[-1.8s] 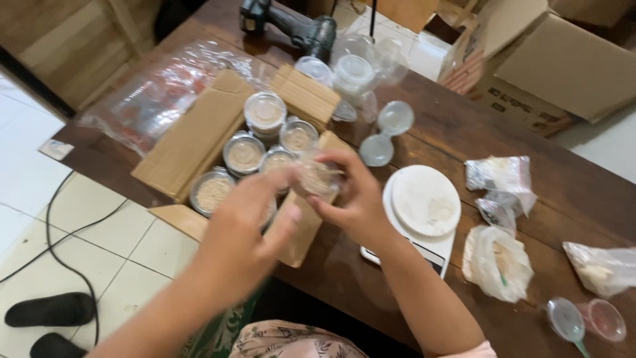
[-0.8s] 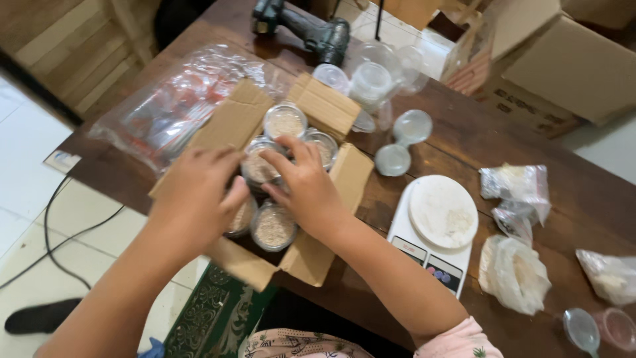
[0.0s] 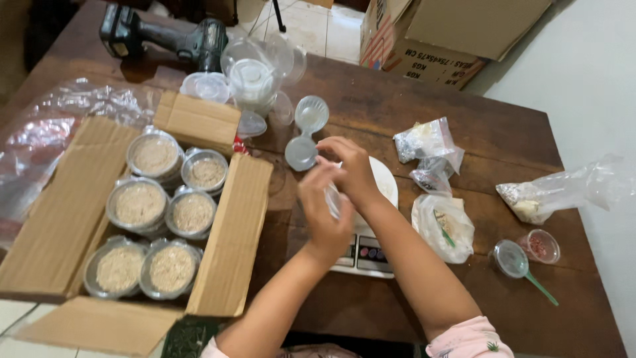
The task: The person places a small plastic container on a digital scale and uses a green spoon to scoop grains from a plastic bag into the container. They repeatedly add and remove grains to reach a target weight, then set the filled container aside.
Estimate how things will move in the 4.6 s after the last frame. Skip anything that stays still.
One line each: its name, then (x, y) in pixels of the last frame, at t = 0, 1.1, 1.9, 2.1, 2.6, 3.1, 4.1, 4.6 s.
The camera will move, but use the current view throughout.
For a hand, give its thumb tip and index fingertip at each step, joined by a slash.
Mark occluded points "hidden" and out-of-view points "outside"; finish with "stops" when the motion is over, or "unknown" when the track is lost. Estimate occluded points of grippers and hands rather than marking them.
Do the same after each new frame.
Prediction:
small clear plastic cup with open hinged lid: (333, 197) (310, 162) (311, 122) (320, 161) (371, 187) (379, 193) (370, 194) (369, 198)
left hand: (341, 195)/(341, 172) (305, 172)/(307, 151) (306, 166)/(313, 150) (294, 161)/(337, 160) (364, 194)/(371, 173) (373, 209)/(369, 173) stops
right hand: (315, 159)/(315, 148) (310, 149)/(307, 139) (355, 122)/(352, 119) (381, 150)/(383, 145) (421, 177)/(433, 156) (404, 183)/(395, 178) (481, 240)/(485, 238) (455, 245)/(460, 244)

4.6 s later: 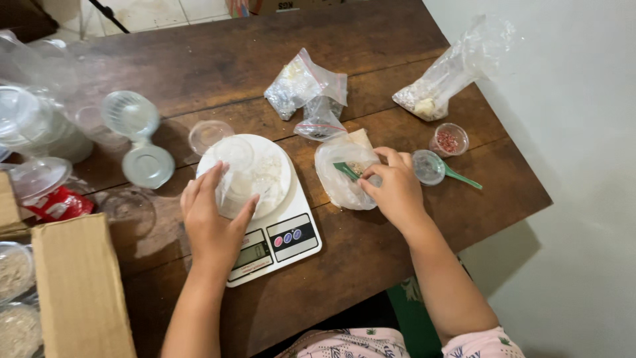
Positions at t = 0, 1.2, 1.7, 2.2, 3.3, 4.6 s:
dark green plastic spoon: (350, 173) (378, 160) (374, 152) (373, 165) (362, 179) (341, 161)
right hand: (362, 184)/(366, 180) (384, 173)/(385, 179) (376, 160)/(379, 168) (383, 185)/(387, 189) (374, 175)/(372, 171) (370, 151)/(368, 150)

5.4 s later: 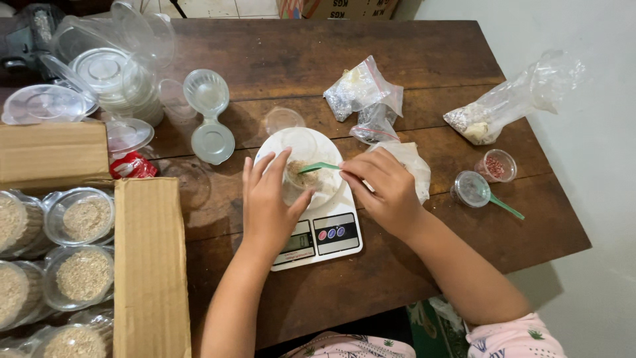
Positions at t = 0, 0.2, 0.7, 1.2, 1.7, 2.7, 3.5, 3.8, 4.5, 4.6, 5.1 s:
dark green plastic spoon: (322, 166) (319, 154) (320, 159) (434, 159) (439, 173) (415, 186) (416, 184) (413, 193) (421, 187) (425, 186) (436, 190)
left hand: (310, 192)/(287, 151) (307, 187)/(283, 147) (306, 185)/(280, 142) (305, 188)/(284, 157) (390, 214)/(387, 197) (379, 228)/(378, 203) (384, 234)/(383, 205) (388, 237)/(390, 209) (392, 233)/(396, 216) (397, 236)/(400, 214) (402, 229)/(400, 210)
right hand: (340, 170)/(336, 166) (345, 161)/(340, 162) (340, 172)/(331, 172) (465, 170)/(466, 172) (442, 189)/(441, 190) (427, 205)/(425, 207) (434, 196)/(433, 193) (431, 202)/(431, 197) (440, 192)/(438, 188) (444, 190)/(442, 187) (460, 195)/(459, 191)

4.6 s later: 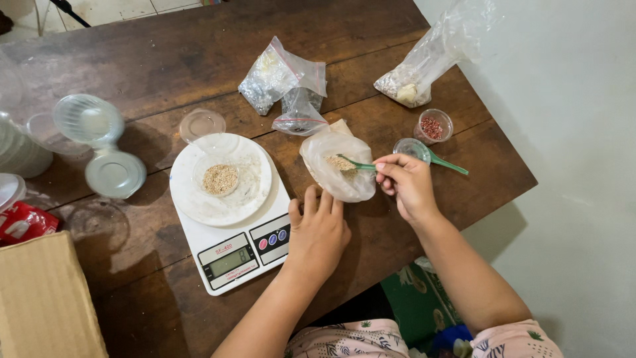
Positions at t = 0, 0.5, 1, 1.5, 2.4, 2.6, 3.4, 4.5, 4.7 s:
dark green plastic spoon: (359, 165) (370, 167) (389, 165) (255, 161) (211, 168) (205, 166) (204, 176) (401, 160) (374, 171)
left hand: (338, 224)/(337, 201) (341, 215)/(335, 197) (236, 213)/(241, 192) (205, 211)/(178, 176) (205, 209)/(190, 180) (207, 208)/(191, 181) (218, 198)/(182, 171) (298, 228)/(300, 212) (349, 230)/(351, 215)
right hand: (377, 165)/(376, 162) (394, 167)/(392, 163) (421, 162)/(417, 157) (287, 149)/(284, 145) (235, 167)/(224, 172) (238, 170)/(226, 176) (240, 180)/(221, 187) (433, 163)/(432, 163) (398, 180)/(396, 181)

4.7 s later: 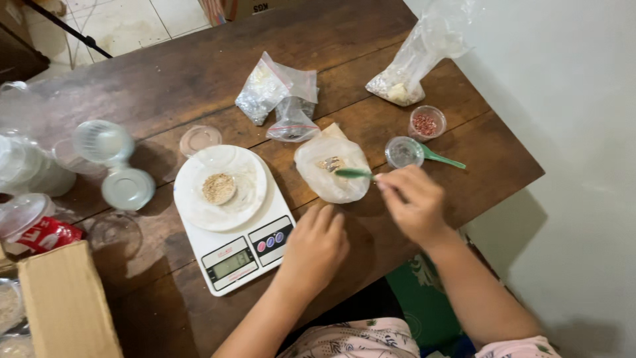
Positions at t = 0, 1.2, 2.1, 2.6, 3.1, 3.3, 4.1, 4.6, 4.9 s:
dark green plastic spoon: (357, 174) (353, 178) (354, 170) (358, 171) (374, 170) (342, 168) (218, 179) (208, 180) (194, 178)
left hand: (340, 232)/(340, 218) (348, 229)/(342, 203) (349, 230)/(343, 203) (348, 229)/(344, 206) (255, 222)/(256, 207) (187, 219)/(176, 198) (189, 217)/(171, 190) (210, 213)/(176, 186) (216, 210)/(180, 183)
right hand: (381, 181)/(378, 182) (374, 179)/(371, 178) (377, 167)/(373, 164) (385, 171)/(383, 166) (405, 168)/(402, 163) (373, 163)/(370, 157) (241, 172)/(233, 173) (225, 174)/(221, 163) (218, 185)/(209, 182)

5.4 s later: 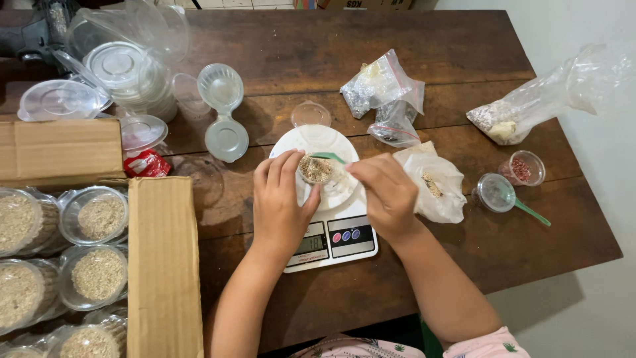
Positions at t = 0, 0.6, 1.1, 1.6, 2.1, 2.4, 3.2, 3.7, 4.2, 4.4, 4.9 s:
dark green plastic spoon: (331, 156) (332, 161) (332, 159) (336, 163) (377, 155) (514, 174) (482, 189) (475, 184) (463, 198) (468, 185) (472, 186)
left hand: (315, 185)/(302, 151) (313, 185)/(302, 151) (313, 185)/(301, 151) (312, 185)/(302, 152) (325, 194)/(307, 157) (363, 219)/(366, 197) (439, 242)/(452, 225) (430, 245)/(433, 233) (426, 248)/(427, 225) stops
right hand: (358, 170)/(344, 173) (360, 174)/(344, 177) (358, 174)/(341, 178) (365, 171)/(346, 177) (408, 172)/(397, 164) (569, 201)/(552, 192) (494, 204)/(477, 199) (485, 196)/(471, 192) (481, 219)/(468, 214) (478, 198)/(467, 194) (500, 207)/(484, 203)

